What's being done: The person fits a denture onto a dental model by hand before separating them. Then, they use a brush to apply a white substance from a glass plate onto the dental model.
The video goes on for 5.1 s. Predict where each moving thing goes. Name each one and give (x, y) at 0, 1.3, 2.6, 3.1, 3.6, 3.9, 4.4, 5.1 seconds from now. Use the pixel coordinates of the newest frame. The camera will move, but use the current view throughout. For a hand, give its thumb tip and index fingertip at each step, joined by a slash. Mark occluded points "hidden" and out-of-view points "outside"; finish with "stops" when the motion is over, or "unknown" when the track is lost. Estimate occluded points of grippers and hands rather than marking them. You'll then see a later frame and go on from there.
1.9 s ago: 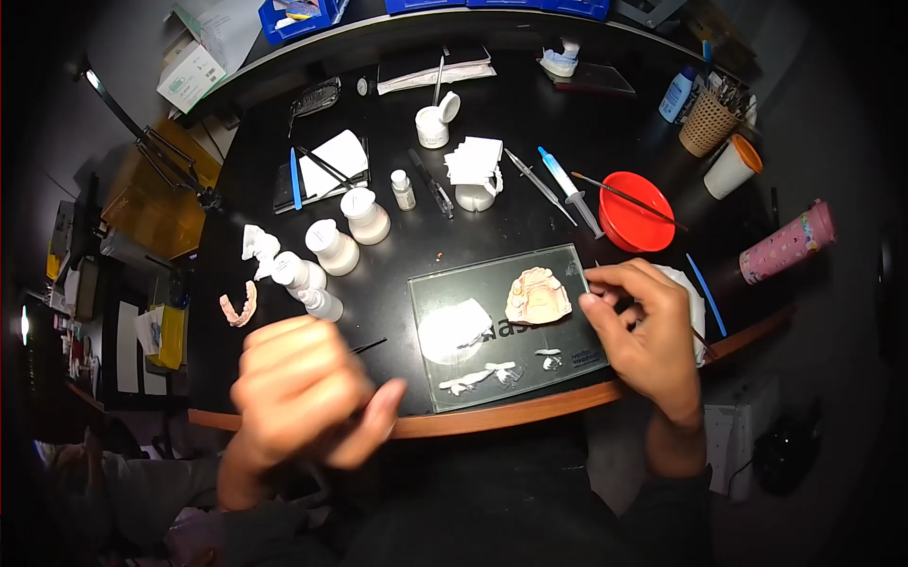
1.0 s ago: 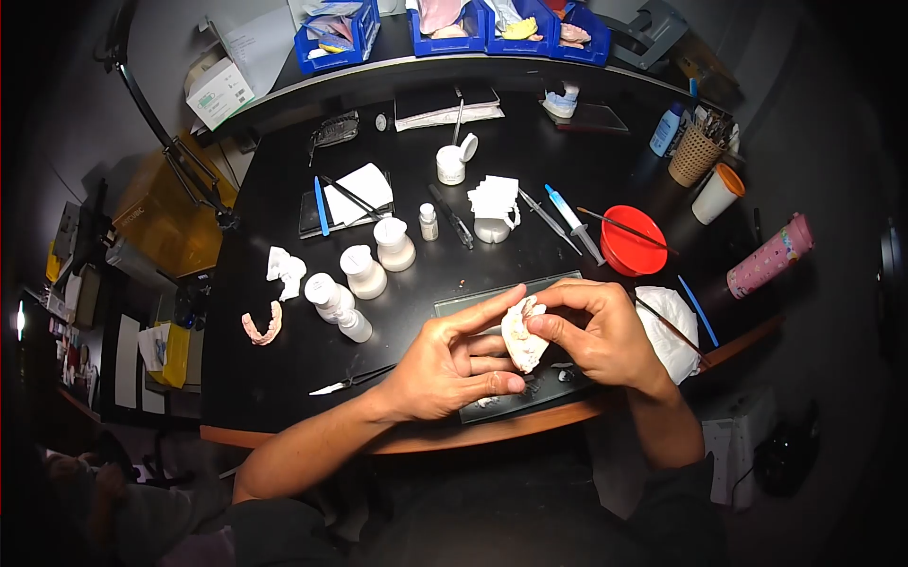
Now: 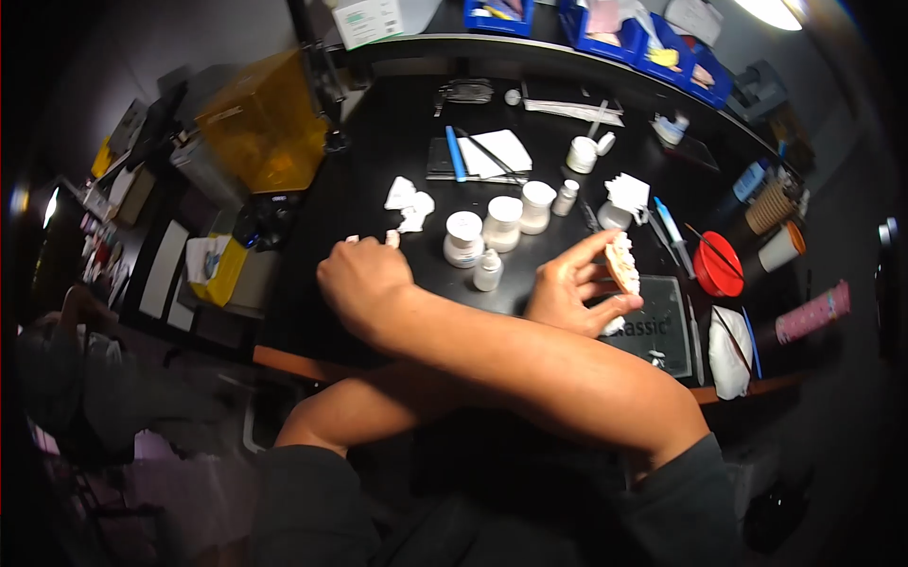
U-shaped denture arch: (377, 241) (669, 252) (661, 279) (651, 276) (647, 274) (643, 277) stops
left hand: (631, 306)/(618, 232) (622, 295)/(610, 232) (632, 308)/(619, 247) (635, 314)/(623, 253) (641, 318)/(627, 252) stops
right hand: (347, 288)/(348, 284) (660, 251)/(675, 239) (654, 302)/(659, 252) (653, 297)/(655, 251) (646, 303)/(651, 241) (641, 310)/(649, 247) (639, 316)/(649, 251) (639, 321)/(648, 253)

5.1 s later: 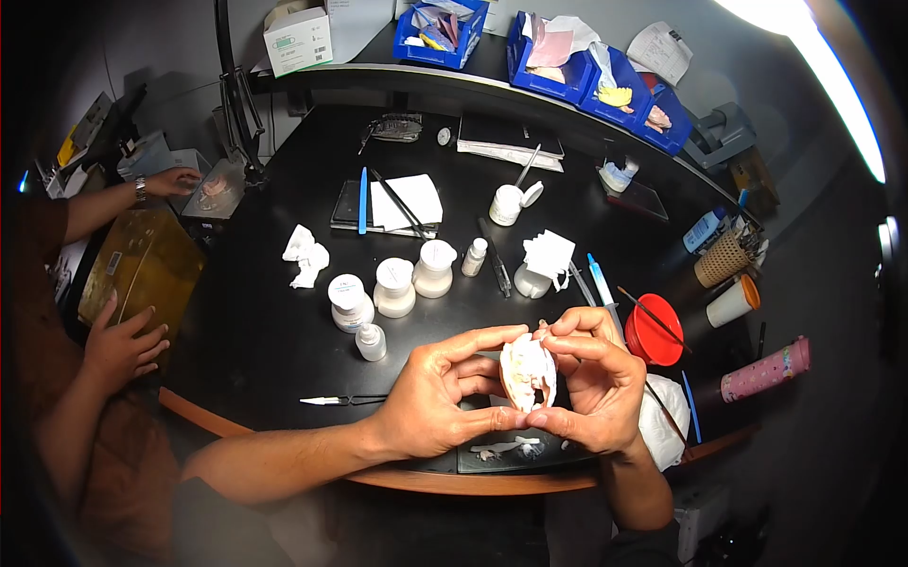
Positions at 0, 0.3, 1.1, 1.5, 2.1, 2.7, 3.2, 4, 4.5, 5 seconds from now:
beige plaster dental model: (516, 373) (516, 373) (517, 380) (515, 383) (510, 384) (512, 393) (509, 392) (509, 384) stops
U-shaped denture arch: (541, 370) (541, 370) (541, 376) (538, 377) (534, 377) (537, 388) (536, 387) (536, 381) stops
left hand: (526, 422)/(526, 329) (525, 423)/(526, 329) (523, 429)/(526, 333) (517, 433)/(531, 334) (512, 431)/(532, 339) (508, 441)/(529, 349) (505, 437)/(537, 343) (507, 432)/(526, 338) (509, 424)/(518, 333) (511, 425)/(521, 333)
right hand: (528, 422)/(546, 344) (530, 429)/(546, 344) (532, 435)/(549, 361) (529, 440)/(545, 380) (526, 437)/(542, 386) (527, 455)/(543, 388) (520, 452)/(544, 394) (518, 445)/(544, 371) (522, 433)/(537, 355) (524, 429)/(538, 361)

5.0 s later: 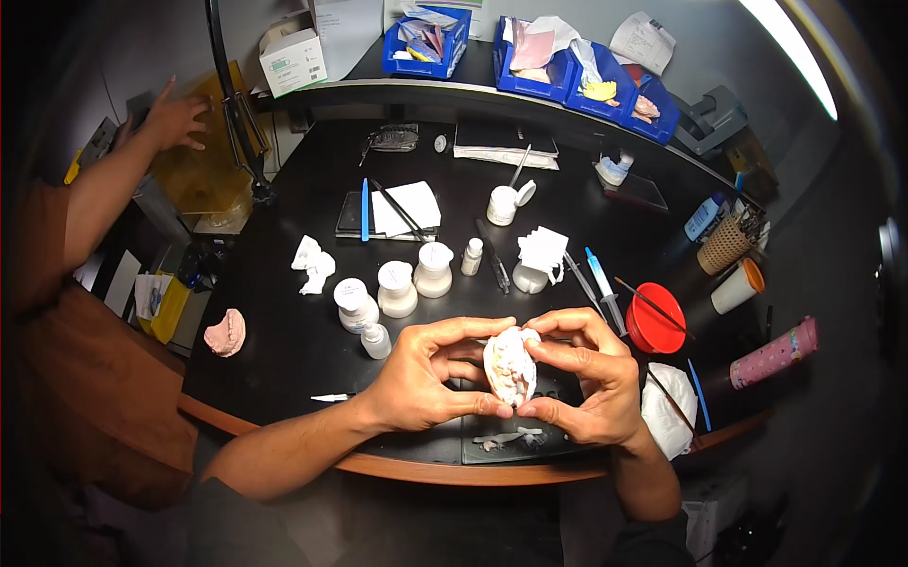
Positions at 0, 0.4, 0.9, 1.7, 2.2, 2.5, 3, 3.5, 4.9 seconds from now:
left hand: (506, 412)/(513, 324) (500, 412)/(512, 324) (499, 413)/(517, 332) (497, 415)/(516, 336) (497, 413)/(516, 335) (501, 408)/(520, 324) (488, 399)/(516, 324) (489, 399)/(519, 323) (489, 386)/(512, 322)
right hand: (518, 415)/(526, 348) (519, 415)/(532, 347) (517, 415)/(530, 359) (517, 418)/(528, 365) (515, 418)/(529, 366) (517, 409)/(534, 349) (500, 407)/(527, 356) stops

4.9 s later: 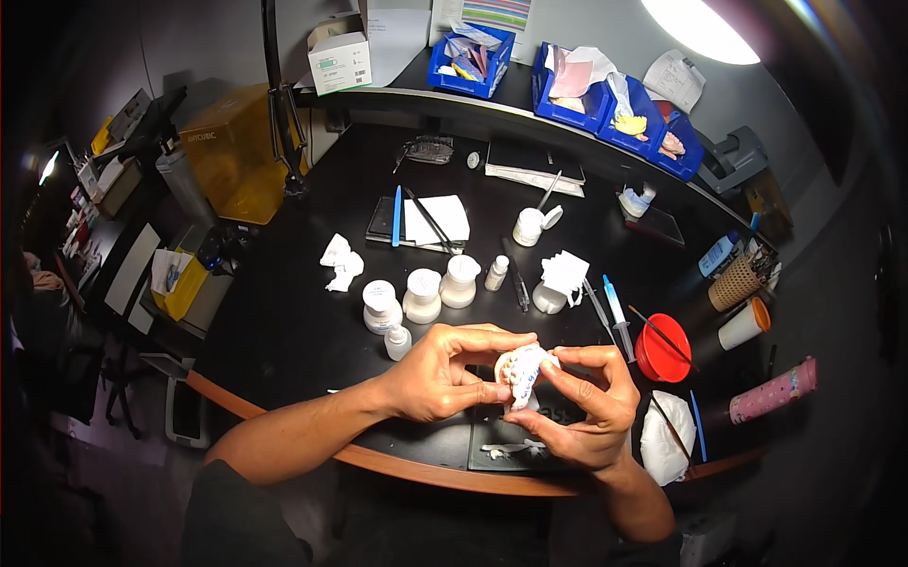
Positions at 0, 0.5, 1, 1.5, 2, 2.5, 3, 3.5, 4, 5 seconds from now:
right hand: (511, 418)/(542, 366) (511, 415)/(539, 370) (515, 417)/(541, 385) (509, 420)/(542, 381) (507, 420)/(541, 377) (503, 417)/(540, 377) (504, 418)/(541, 377) (503, 418)/(538, 376) stops

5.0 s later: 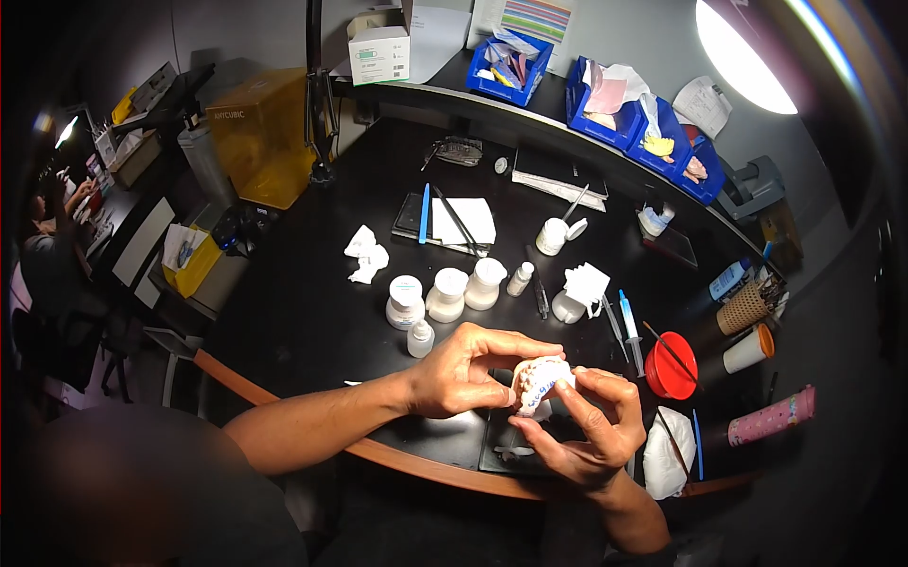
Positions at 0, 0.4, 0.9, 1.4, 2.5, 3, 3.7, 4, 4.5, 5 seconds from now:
beige plaster dental model: (525, 378) (526, 378) (526, 376) (528, 377) (541, 374) (556, 374) (557, 375) (556, 374) (541, 377) (543, 378)
U-shaped denture arch: (542, 381) (543, 380) (542, 376) (545, 378) (573, 379) (580, 385) (580, 384) (579, 385) (568, 380) (564, 379)
left hand: (512, 403)/(559, 350) (527, 414)/(561, 352) (533, 413)/(555, 348) (534, 416)/(560, 345) (459, 410)/(497, 415) (478, 407)/(497, 408) (486, 398)/(498, 400) (478, 370)/(515, 395) (528, 410)/(561, 339) (535, 409)/(566, 339)
right hand: (522, 419)/(558, 384) (528, 419)/(560, 385) (528, 419)/(560, 380) (533, 415)/(562, 379) (546, 416)/(586, 375) (553, 428)/(593, 377) (556, 428)/(594, 379) (554, 429)/(594, 379) (547, 419)/(582, 380) (539, 418)/(576, 380)

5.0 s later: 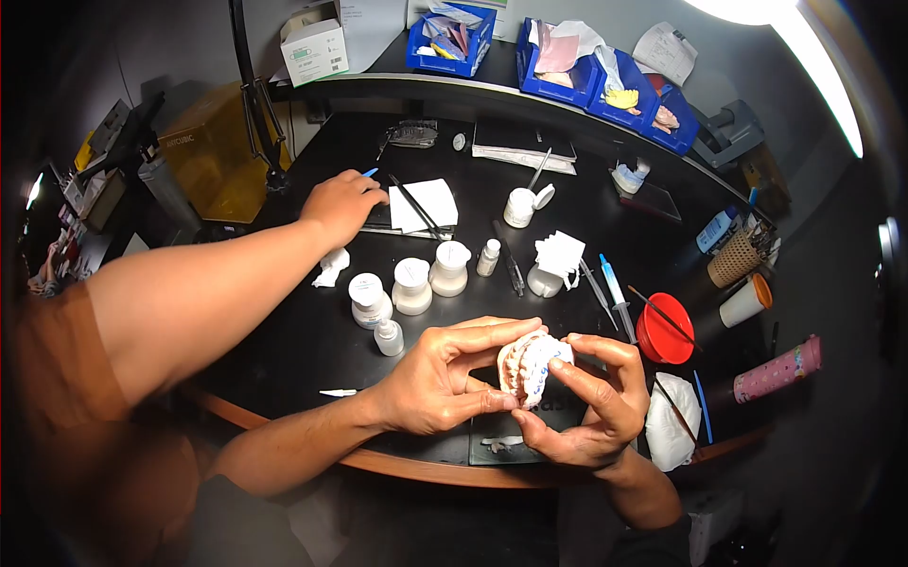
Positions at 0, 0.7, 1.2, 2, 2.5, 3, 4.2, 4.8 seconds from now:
U-shaped denture arch: (539, 366) (537, 366) (538, 365) (534, 367) (533, 368) (532, 365) (537, 422) (564, 402)
left hand: (512, 401)/(537, 320) (515, 408)/(539, 326) (515, 410)/(541, 327) (512, 412)/(538, 329) (511, 408)/(539, 329) (511, 405)/(537, 328) (509, 394)/(531, 316) (473, 291)/(422, 270)
right hand: (518, 409)/(551, 366) (520, 416)/(552, 365) (521, 420)/(553, 364) (518, 420)/(547, 366) (517, 417)/(548, 367) (518, 416)/(552, 362) (545, 452)/(524, 360) (568, 434)/(555, 348)

